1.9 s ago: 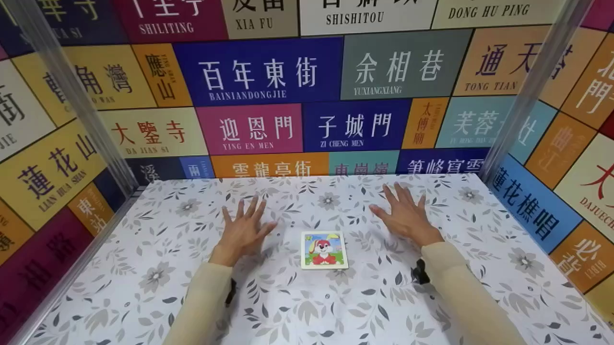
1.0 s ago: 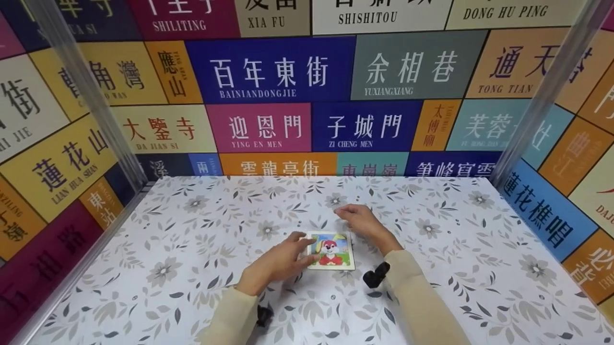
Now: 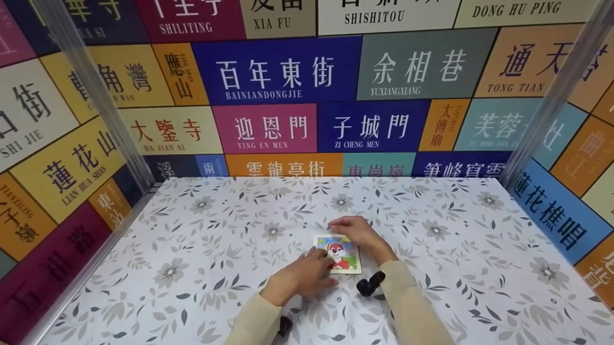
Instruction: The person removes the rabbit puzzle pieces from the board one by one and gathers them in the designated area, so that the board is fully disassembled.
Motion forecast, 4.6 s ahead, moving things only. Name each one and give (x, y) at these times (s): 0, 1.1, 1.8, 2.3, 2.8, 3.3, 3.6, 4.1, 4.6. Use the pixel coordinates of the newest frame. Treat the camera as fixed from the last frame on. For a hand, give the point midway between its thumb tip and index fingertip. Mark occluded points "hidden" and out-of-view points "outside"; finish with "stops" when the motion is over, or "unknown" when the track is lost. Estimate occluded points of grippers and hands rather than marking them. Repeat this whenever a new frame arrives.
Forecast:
blue and green corner puzzle piece: (324, 242) (324, 242) (325, 242) (325, 241) (326, 241) (325, 241) (328, 240) (330, 235) (361, 232)
left hand: (342, 268) (354, 263) (354, 265) unknown
right hand: (336, 222) (338, 231) (335, 232) (333, 233) (334, 232) (339, 232) (338, 231) (336, 226) (370, 219)

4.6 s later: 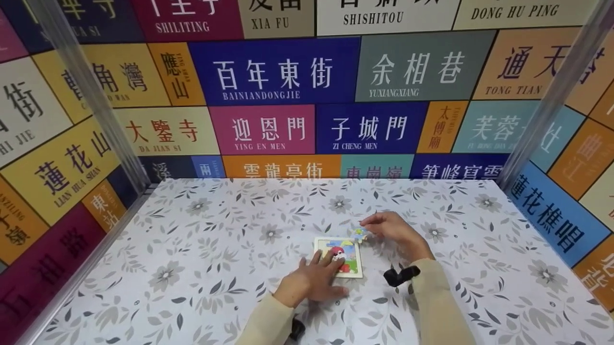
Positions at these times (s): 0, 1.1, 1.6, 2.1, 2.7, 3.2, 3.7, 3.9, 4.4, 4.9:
right hand: (369, 221) (350, 226) (340, 236) stops

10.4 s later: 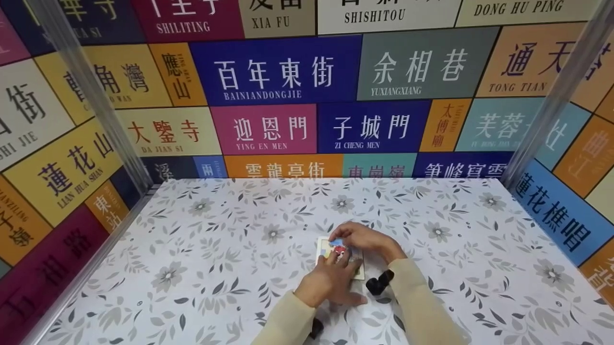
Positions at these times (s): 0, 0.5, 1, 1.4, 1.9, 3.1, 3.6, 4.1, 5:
blue and red puzzle piece: (338, 244) (337, 244) (369, 229) (390, 239) stops
blue and yellow corner puzzle piece: hidden hidden (351, 245) (351, 245) (351, 245) (348, 248) (346, 245) (374, 230) (407, 242)
right hand: (343, 237) (343, 233) (375, 218) (396, 229) (376, 220) (357, 244) (353, 240) (381, 221) (410, 222)

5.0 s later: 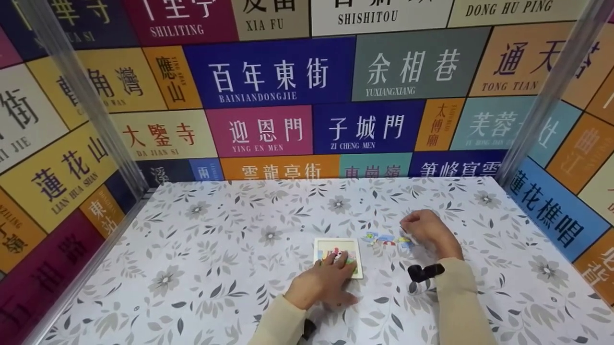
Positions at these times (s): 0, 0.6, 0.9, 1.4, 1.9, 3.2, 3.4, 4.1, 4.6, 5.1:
yellow and light blue puzzle piece: (323, 255) (323, 255) (323, 255) (323, 255) (323, 256) (324, 255) (324, 255) (362, 223) (375, 246) (374, 251)
left hand: (363, 276) (354, 284) stops
right hand: (407, 221) (343, 219) (332, 232) (328, 242) (330, 246) (332, 245) (332, 245) (371, 216) (384, 238) (380, 239)

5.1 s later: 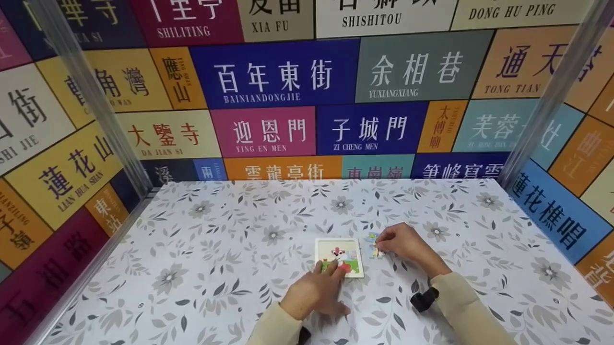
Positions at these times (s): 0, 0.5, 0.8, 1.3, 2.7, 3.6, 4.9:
left hand: (353, 284) (354, 285) (353, 285) (356, 286) (364, 282) (371, 284) (371, 285)
right hand: (382, 240) (359, 242) (348, 241) stops

